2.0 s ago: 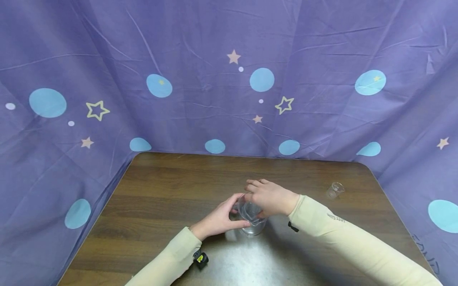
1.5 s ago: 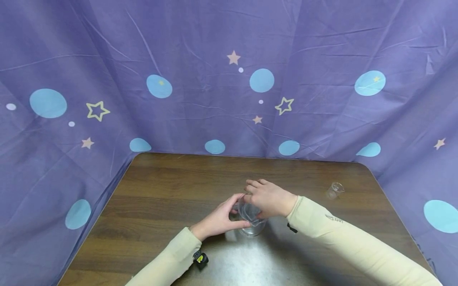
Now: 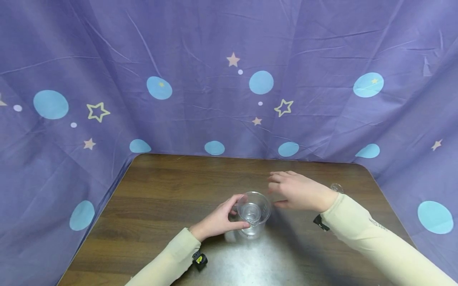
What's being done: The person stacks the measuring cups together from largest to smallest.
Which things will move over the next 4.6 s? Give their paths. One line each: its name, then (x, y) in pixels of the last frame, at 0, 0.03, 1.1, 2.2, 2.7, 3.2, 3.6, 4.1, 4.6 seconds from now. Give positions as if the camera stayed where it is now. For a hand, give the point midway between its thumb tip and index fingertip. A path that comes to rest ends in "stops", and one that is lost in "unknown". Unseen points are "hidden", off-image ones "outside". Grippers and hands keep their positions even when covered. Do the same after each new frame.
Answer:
right hand: (268, 200) (269, 200) (300, 193) (326, 186) (333, 186) (336, 184) (334, 184) (332, 189) (330, 194)

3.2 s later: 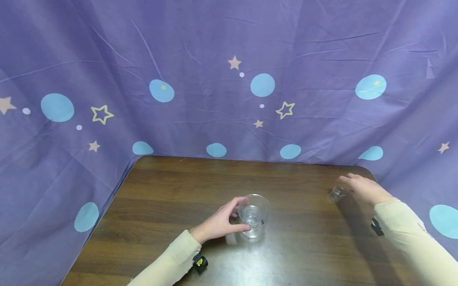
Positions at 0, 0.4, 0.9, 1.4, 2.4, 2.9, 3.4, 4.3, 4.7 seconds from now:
smallest clear measuring cup: (337, 194) (337, 194) (336, 193) (335, 194) (325, 195) (321, 195) (321, 193) (318, 193) (315, 195)
right hand: (338, 187) (336, 187) (334, 192) (332, 197) (322, 197) (318, 195) (317, 193) (314, 194) (311, 194)

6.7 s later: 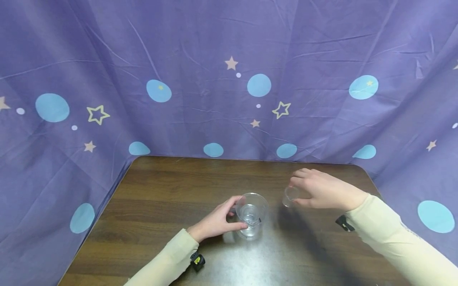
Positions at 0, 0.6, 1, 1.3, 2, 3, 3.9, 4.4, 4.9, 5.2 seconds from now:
smallest clear measuring cup: (291, 196) (284, 196) (279, 196) (274, 196) (264, 201) (253, 207) (251, 209) stops
right hand: (287, 196) (281, 195) (275, 195) (270, 196) (259, 201) (249, 207) (247, 209) (246, 210) stops

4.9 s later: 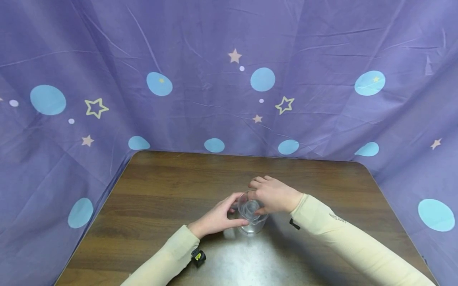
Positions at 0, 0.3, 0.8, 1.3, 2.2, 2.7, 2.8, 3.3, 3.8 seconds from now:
right hand: (246, 208) (246, 208) (245, 208) (248, 204) (262, 199) (268, 201) (270, 200) (280, 197) (283, 197)

